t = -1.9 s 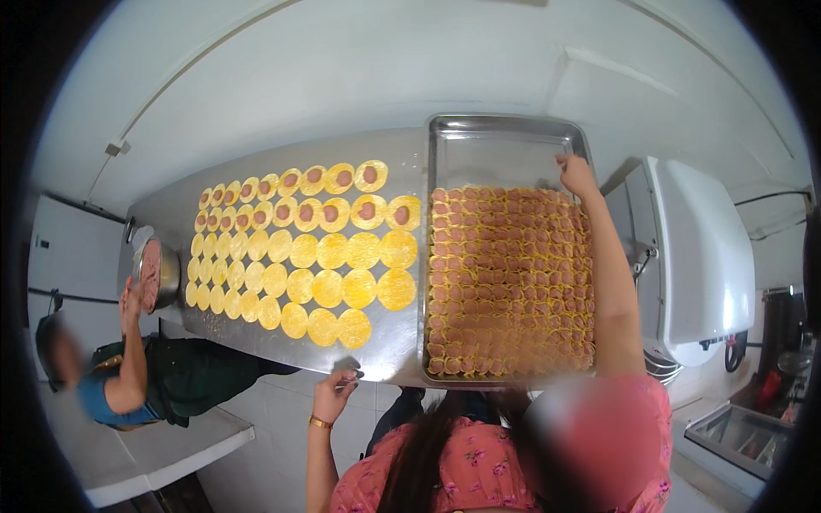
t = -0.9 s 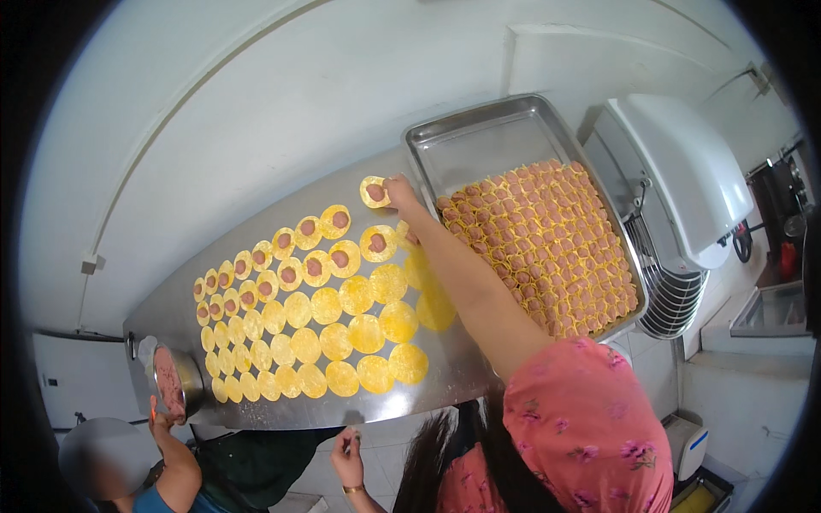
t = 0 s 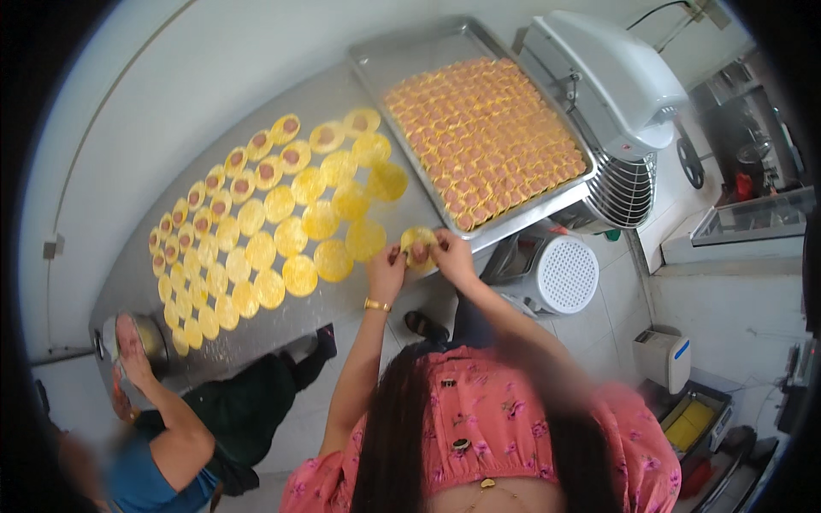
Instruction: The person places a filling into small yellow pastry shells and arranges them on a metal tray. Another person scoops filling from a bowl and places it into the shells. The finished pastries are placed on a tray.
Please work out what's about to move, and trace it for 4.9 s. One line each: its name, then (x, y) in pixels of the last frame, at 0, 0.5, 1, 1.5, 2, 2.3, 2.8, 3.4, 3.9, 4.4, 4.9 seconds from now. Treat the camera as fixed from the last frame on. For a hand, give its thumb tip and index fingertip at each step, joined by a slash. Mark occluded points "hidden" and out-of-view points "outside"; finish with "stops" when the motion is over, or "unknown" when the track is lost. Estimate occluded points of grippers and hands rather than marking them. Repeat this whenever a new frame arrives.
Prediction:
left hand: (400, 255)/(402, 247) (409, 256)/(409, 244) (400, 260)/(397, 249) (407, 269)/(402, 260) (416, 269)/(409, 246) (416, 272)/(410, 254) (416, 271)/(410, 258) (419, 269)/(409, 258) (420, 266)/(410, 257) (417, 264)/(410, 247) (415, 261)/(408, 248)
right hand: (437, 244)/(431, 240) (435, 252)/(430, 240) (427, 258)/(426, 242) (432, 262)/(423, 243) (432, 259)/(420, 242) (435, 261)/(421, 246) (432, 260)/(419, 247) (431, 259)/(419, 245) (430, 257)/(414, 241) (430, 257)/(417, 239) (423, 255)/(414, 244)

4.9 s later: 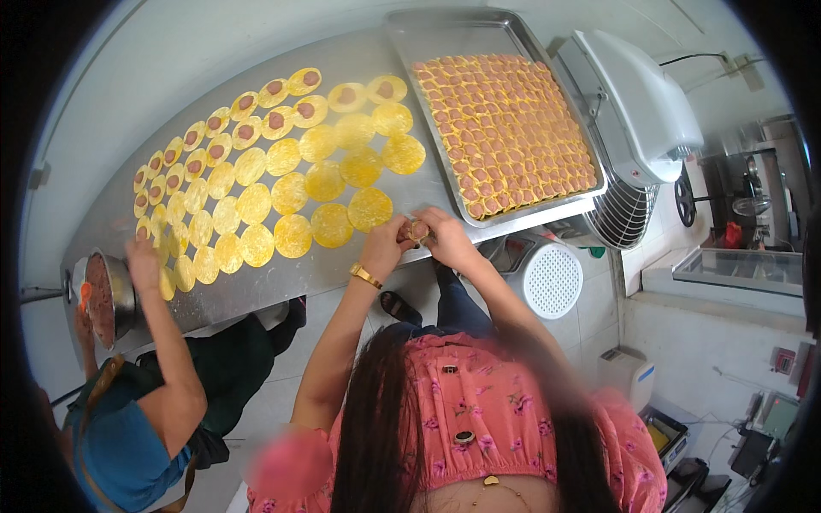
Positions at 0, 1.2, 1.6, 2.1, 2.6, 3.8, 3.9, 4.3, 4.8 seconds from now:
yellow dumpling wrapper with meat filling: (417, 231) (418, 224) (526, 53) (519, 68) (518, 69) hidden hidden hidden hidden
yellow dumpling wrapper with meat filling: (305, 81) (305, 81) (305, 81) (297, 89) (296, 76) (404, 97) (406, 126) (403, 215) (424, 237)
left hand: (416, 240)/(410, 226) (363, 193)/(362, 185) (286, 103)/(273, 100) (275, 110)/(266, 109) (270, 91)/(277, 92) (371, 121)/(385, 111) (379, 145)/(389, 131) (389, 223)/(394, 207) (406, 239)/(406, 231)
right hand: (425, 236)/(418, 223) (426, 226)/(416, 213) (529, 66)/(522, 46) (526, 67)/(517, 64) (524, 70)/(515, 65) (461, 86)/(449, 89) (437, 125)/(423, 132) (429, 209)/(423, 211) (440, 234)/(437, 233)

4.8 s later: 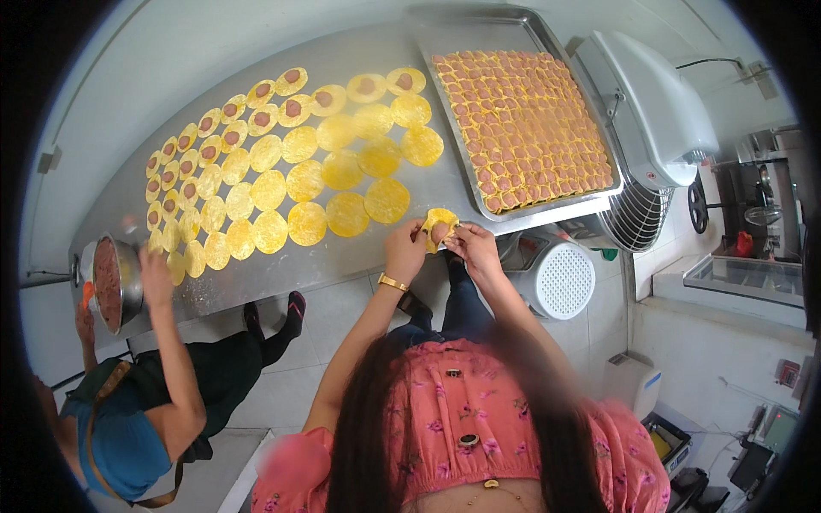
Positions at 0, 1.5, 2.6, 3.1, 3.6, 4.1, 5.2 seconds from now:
left hand: (421, 231)/(422, 224) (430, 242)/(428, 228) (437, 241)/(430, 223) (441, 238)/(430, 227) (438, 235)/(431, 222) (434, 234)/(435, 219) (413, 238)/(409, 224)
right hand: (456, 227)/(452, 226) (450, 233)/(445, 216) (456, 233)/(443, 215) (453, 235)/(443, 213) (449, 230)/(442, 215) (453, 233)/(446, 219) (446, 235)/(433, 217)

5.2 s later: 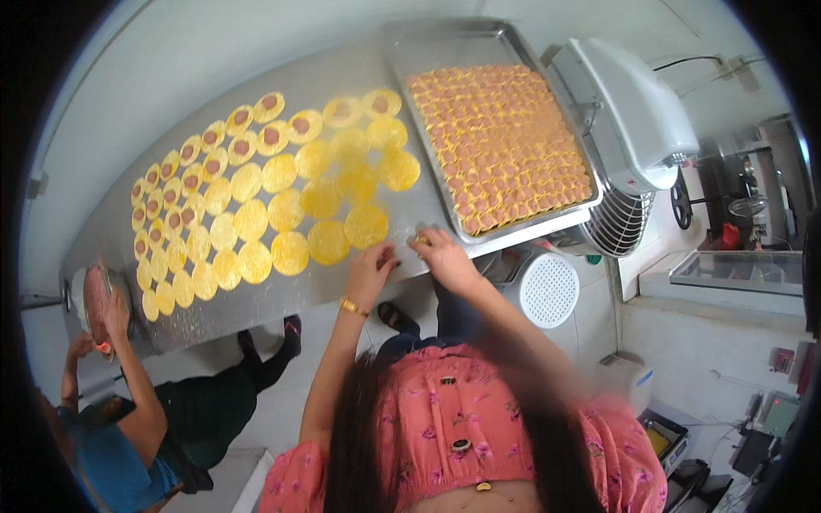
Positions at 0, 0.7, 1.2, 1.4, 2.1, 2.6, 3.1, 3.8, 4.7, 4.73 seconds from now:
yellow dumpling wrapper with meat filling: (421, 240) (530, 50) (516, 57) (508, 48) stops
left hand: (394, 261)/(390, 248) (343, 335)/(337, 329) (369, 339)/(362, 331) (371, 325)/(363, 319) (387, 83)/(392, 76) (400, 81)/(406, 85) (416, 81)/(421, 85) (425, 77)/(431, 81) (437, 75)/(440, 78) (439, 75)/(442, 77)
right hand: (426, 257)/(412, 240) (530, 57)/(522, 53) (516, 66)/(510, 65) (506, 57)/(500, 52) (415, 81)/(404, 84) (425, 83)/(414, 89) (440, 78)/(429, 82) (448, 75)/(438, 79) (454, 73)/(446, 77) (455, 72)/(448, 76)

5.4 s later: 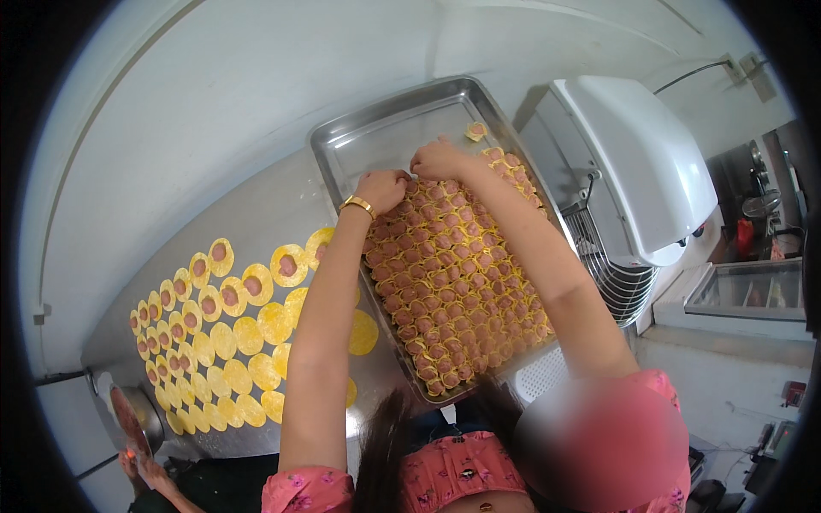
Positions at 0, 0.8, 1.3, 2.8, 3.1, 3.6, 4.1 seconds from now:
left hand: (402, 181)/(407, 177) (415, 173)/(422, 171) (427, 170)/(430, 166) (456, 158)/(456, 157) (461, 157)/(461, 154) (467, 158)/(467, 155) (448, 158)/(451, 150)
right hand: (418, 169)/(417, 173) (435, 161)/(437, 164) (446, 156)/(452, 162) (465, 147)/(474, 153) (466, 144)/(469, 146) (471, 144)/(473, 145) (475, 135)/(456, 130)

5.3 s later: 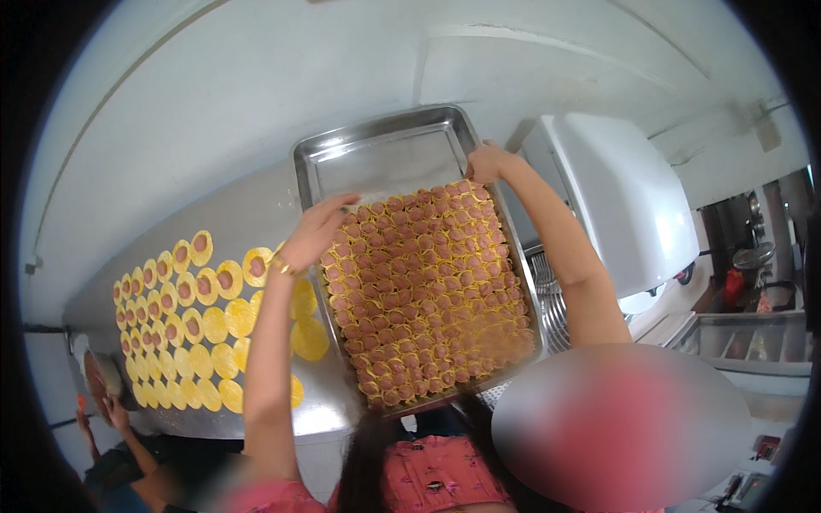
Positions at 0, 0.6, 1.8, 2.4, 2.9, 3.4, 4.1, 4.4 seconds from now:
yellow dumpling wrapper with meat filling: (201, 248) (201, 248) (201, 248) (201, 248) (201, 248) (209, 244) (232, 313) (301, 401)
left hand: (340, 213)/(355, 199) (226, 388)/(236, 370) (249, 460)/(256, 444) (256, 464)/(264, 449) (239, 448)/(243, 435) (195, 409)/(195, 396) (234, 353)/(240, 336) (298, 391)/(301, 379)
right hand: (477, 178)/(475, 175) (481, 176)/(470, 176) (444, 181)/(436, 184) (408, 177)/(411, 186) (341, 160)/(338, 154) (230, 235)/(229, 227) (259, 301)/(256, 289) (321, 393)/(315, 376)

